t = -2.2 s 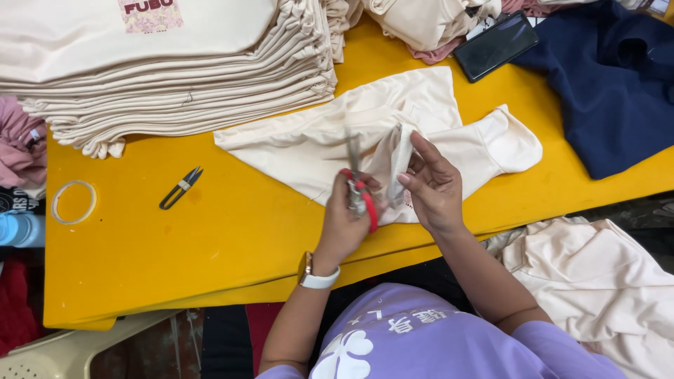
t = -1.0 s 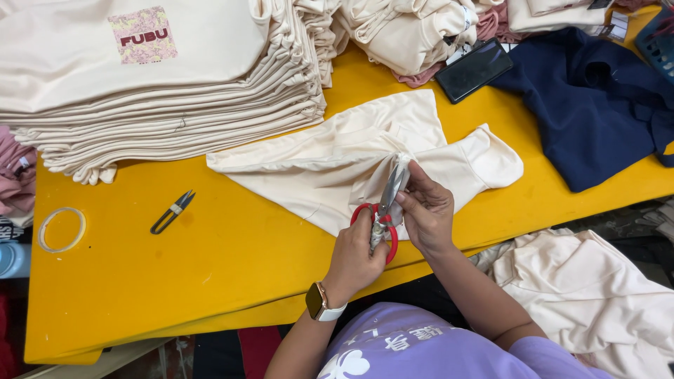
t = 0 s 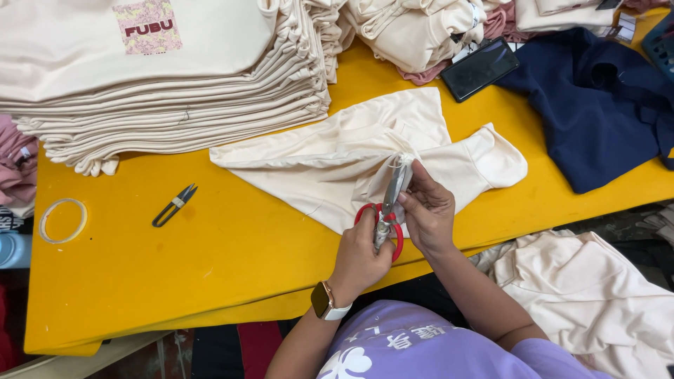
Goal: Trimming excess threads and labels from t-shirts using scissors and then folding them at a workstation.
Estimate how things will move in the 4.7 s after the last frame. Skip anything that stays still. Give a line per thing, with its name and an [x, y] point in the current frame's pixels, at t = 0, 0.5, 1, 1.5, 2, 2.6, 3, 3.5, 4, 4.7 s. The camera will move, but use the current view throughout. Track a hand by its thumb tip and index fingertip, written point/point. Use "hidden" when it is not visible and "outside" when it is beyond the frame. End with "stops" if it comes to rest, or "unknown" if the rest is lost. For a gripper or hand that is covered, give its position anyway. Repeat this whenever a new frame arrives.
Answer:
red-handled scissors: [385, 215] [385, 207] [387, 205] [382, 205] [377, 211] [349, 196] [359, 213] [356, 215] [353, 226] [338, 184]
cream t-shirt: [372, 163] [371, 162] [372, 162] [376, 160] [383, 160] [393, 161] [400, 174] [384, 178] [382, 172] [384, 159]
left hand: [386, 240]/[384, 223] [389, 236]/[382, 213] [387, 231]/[380, 209] [382, 238]/[381, 198] [387, 236]/[395, 210] [359, 205]/[362, 172] [360, 225]/[360, 211] [351, 225]/[353, 215] [377, 243]/[381, 219] [373, 177]/[353, 136]
right hand: [399, 198]/[417, 164] [394, 200]/[415, 163] [397, 200]/[416, 167] [397, 197]/[402, 178] [410, 191]/[406, 179] [396, 201]/[391, 179] [410, 245]/[429, 224] [415, 210]/[413, 203] [448, 204]/[450, 192] [389, 146]/[389, 132]

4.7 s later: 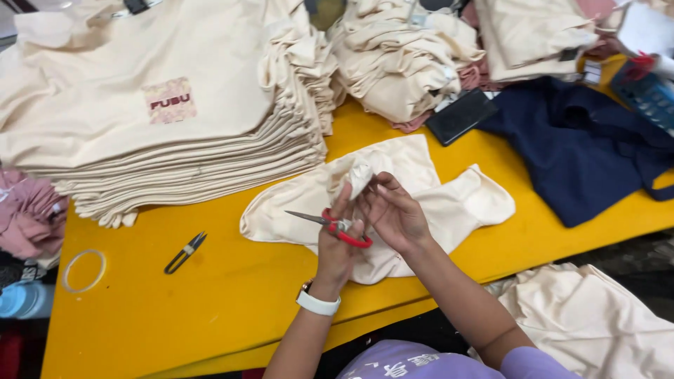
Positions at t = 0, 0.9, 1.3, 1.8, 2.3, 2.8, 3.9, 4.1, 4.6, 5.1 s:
red-handled scissors: [333, 224] [328, 216] [348, 203] [339, 212] [326, 230] [307, 236] [318, 232] [326, 250] [343, 252] [356, 251]
left hand: [364, 217]/[345, 181] [361, 219]/[357, 212] [376, 198]/[367, 194] [370, 207]/[360, 204] [361, 227]/[350, 211] [335, 216]/[326, 214] [341, 225]/[341, 225] [327, 271]/[325, 263] [352, 278]/[342, 256] [358, 274]/[354, 254]
right hand: [378, 188]/[377, 176] [377, 202]/[380, 186] [375, 205]/[383, 181] [382, 214]/[390, 205] [364, 220]/[357, 191] [376, 217]/[383, 184] [370, 223]/[374, 192] [375, 215]/[380, 185] [380, 224]/[390, 179] [376, 226]/[386, 187]

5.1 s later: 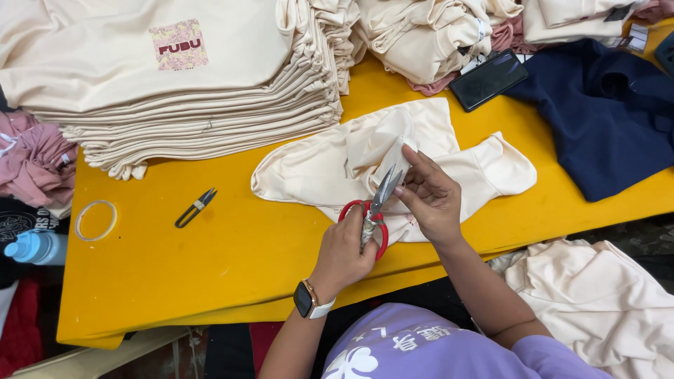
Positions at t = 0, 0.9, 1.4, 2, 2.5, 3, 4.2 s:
red-handled scissors: [372, 214] [340, 202] [347, 185] [334, 191] [267, 197] hidden hidden
left hand: [373, 237]/[370, 217] [367, 207]/[354, 193] [368, 196]/[362, 182] [314, 213]/[322, 189] [270, 221]/[267, 196] [323, 233]/[331, 226] [253, 185]/[224, 168]
right hand: [395, 189]/[409, 149] [392, 188]/[400, 155] [389, 194]/[396, 160] [390, 194]/[397, 155] [391, 194]/[398, 155] [382, 196]/[381, 153] [503, 192]/[501, 162]

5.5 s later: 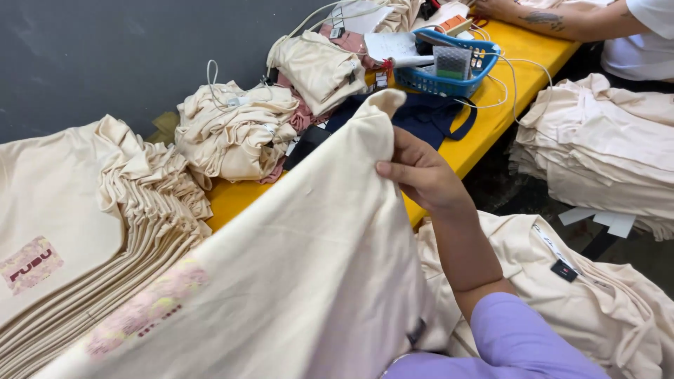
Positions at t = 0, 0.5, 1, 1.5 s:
cream t-shirt: [290, 274] [308, 250] [317, 239] [290, 276]
right hand: [378, 166]/[367, 134] [411, 74]/[427, 49] [322, 209]/[314, 186] [319, 199]/[315, 180]

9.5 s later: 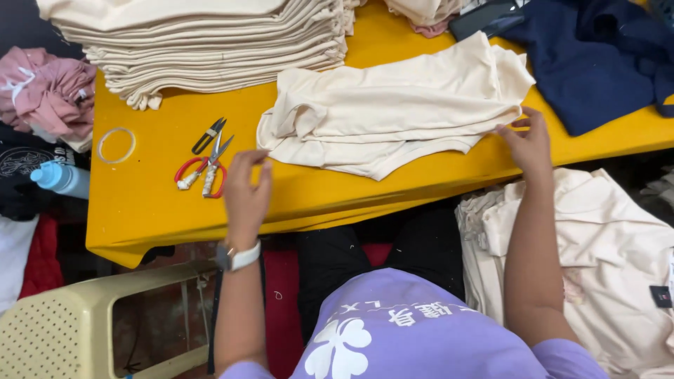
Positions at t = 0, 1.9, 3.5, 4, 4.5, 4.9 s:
cream t-shirt: [395, 111] [358, 149] [373, 110] [340, 114] [386, 129] [390, 130]
right hand: [500, 126]/[523, 108] [516, 136]/[504, 130] unknown

